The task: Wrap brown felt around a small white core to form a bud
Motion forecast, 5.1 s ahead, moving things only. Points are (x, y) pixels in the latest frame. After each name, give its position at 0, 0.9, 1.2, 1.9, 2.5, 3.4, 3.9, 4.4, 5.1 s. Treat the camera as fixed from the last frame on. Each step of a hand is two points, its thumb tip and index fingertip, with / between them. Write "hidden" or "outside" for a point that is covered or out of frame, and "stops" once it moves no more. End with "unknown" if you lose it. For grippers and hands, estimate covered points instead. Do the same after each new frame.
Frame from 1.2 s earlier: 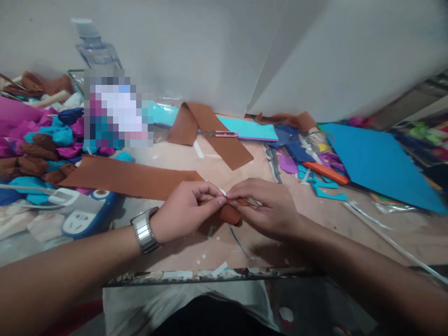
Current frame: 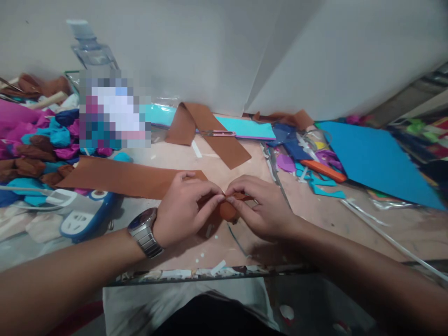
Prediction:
left hand: (223, 196)/(223, 200) (220, 199)/(220, 203) (225, 197)/(224, 203) (223, 195)/(223, 200) (225, 198)/(224, 198) (225, 199)/(223, 201) (224, 202)/(224, 203) (224, 207)/(222, 208) (220, 206)/(219, 212)

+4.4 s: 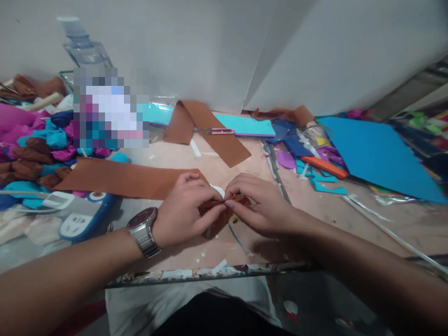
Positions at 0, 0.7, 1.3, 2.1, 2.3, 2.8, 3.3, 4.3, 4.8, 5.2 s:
right hand: (228, 202)/(227, 204) (229, 203)/(225, 200) (230, 207)/(231, 210) (234, 207)/(234, 208) (237, 202)/(239, 205) (234, 200)/(235, 202) (231, 200)/(230, 199) (234, 202)/(228, 204) (234, 203)/(227, 206) (232, 205)/(225, 206)

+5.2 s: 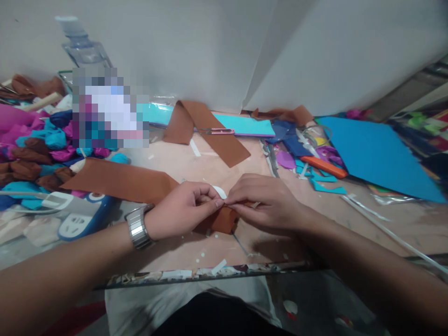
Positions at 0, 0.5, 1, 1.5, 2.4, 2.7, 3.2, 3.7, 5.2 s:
left hand: (228, 202)/(222, 210) (225, 200)/(220, 207) (225, 199)/(222, 208) (222, 198)/(224, 203) (223, 197)/(222, 200) (223, 198)/(224, 204) (221, 199)/(222, 205) (223, 201)/(221, 202) (221, 213)/(215, 220)
right hand: (232, 204)/(224, 206) (230, 200)/(224, 200) (231, 200)/(223, 201) (227, 197)/(225, 197) (230, 198)/(225, 198) (229, 196)/(225, 198) (228, 198)/(227, 201) (229, 199)/(228, 203) (225, 206)/(227, 211)

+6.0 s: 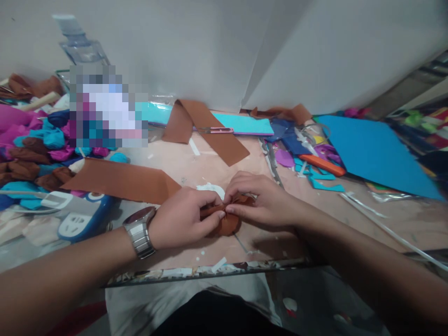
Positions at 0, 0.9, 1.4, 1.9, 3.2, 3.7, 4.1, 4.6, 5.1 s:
left hand: (221, 214)/(214, 220) (221, 206)/(213, 214) (224, 205)/(213, 213) (225, 208)/(214, 216) (231, 214)/(223, 219) (231, 211)/(224, 220) (229, 213)/(218, 224) (230, 210)/(224, 221) (224, 208)/(221, 220)
right hand: (227, 210)/(227, 208) (234, 190)/(229, 202) (239, 183)/(229, 199) (238, 178)/(231, 193) (229, 206)/(226, 197) (227, 209)/(225, 201) (225, 203)/(227, 203) stops

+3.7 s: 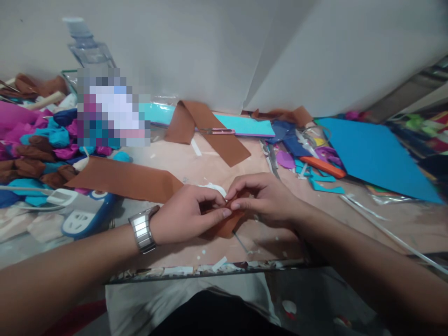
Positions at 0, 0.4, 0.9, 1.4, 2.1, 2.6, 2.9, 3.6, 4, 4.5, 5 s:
left hand: (232, 211)/(225, 220) (230, 213)/(219, 224) (232, 210)/(225, 220) (226, 208)/(222, 219) (228, 201)/(221, 215) (227, 190)/(220, 204) (226, 189)/(219, 203) (224, 184)/(220, 198) (226, 188)/(219, 201) (229, 194)/(221, 207) (228, 191)/(220, 203)
right hand: (229, 208)/(226, 200) (226, 202)/(228, 203) (228, 205)/(227, 201) (227, 204)/(230, 200) (236, 180)/(225, 182) (230, 194)/(234, 201) (229, 200)/(226, 197) (231, 196)/(228, 199) (237, 176)/(234, 190) (235, 183)/(234, 194) (239, 189)/(227, 190)

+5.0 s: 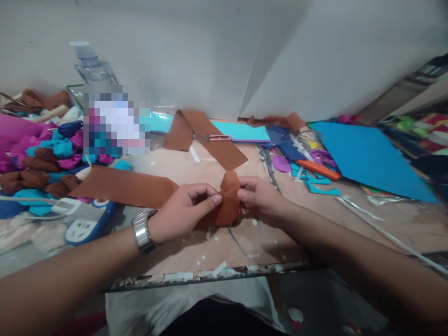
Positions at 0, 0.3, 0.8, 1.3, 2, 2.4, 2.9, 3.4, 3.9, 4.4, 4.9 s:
long brown felt strip: (162, 191) (163, 191) (162, 189) (165, 189) (161, 188) (163, 188) (165, 190) (164, 192) (164, 197) (164, 201) (165, 203)
left hand: (225, 196)/(218, 208) (224, 194)/(214, 209) (219, 191)/(213, 205) (222, 214)/(215, 220) (212, 188)/(209, 200) (215, 201)/(217, 207) (222, 210)/(220, 211) (223, 211)/(215, 226) (217, 213)/(217, 222) (210, 220)/(222, 225) (224, 209)/(224, 224)
right hand: (235, 194)/(224, 195) (232, 189)/(227, 185) (231, 191)/(223, 176) (226, 214)/(227, 212) (229, 203)/(232, 206) (227, 205)/(230, 208) (226, 206)/(229, 209) (226, 210)/(225, 209) (226, 207)/(222, 209) stops

